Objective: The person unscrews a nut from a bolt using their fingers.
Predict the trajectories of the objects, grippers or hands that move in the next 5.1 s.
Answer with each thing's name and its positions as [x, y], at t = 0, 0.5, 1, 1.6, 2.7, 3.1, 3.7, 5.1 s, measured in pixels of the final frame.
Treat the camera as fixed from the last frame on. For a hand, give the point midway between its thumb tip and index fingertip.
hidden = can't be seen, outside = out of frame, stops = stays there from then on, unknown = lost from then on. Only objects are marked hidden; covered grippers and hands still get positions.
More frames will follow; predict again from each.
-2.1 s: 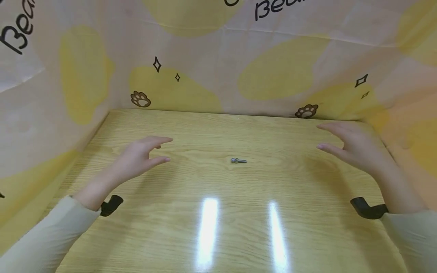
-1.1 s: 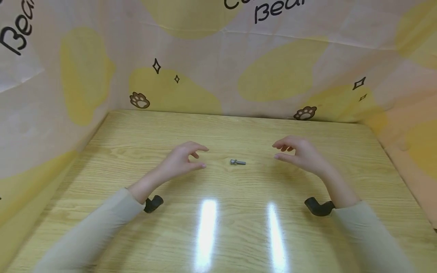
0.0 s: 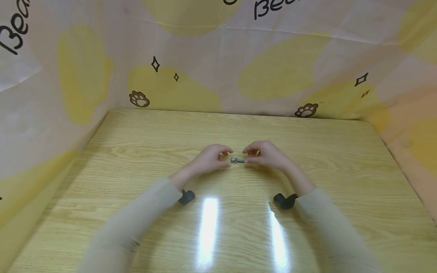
right hand: [242, 158] [234, 161] [233, 162] [234, 161] [236, 152] [235, 154] stops

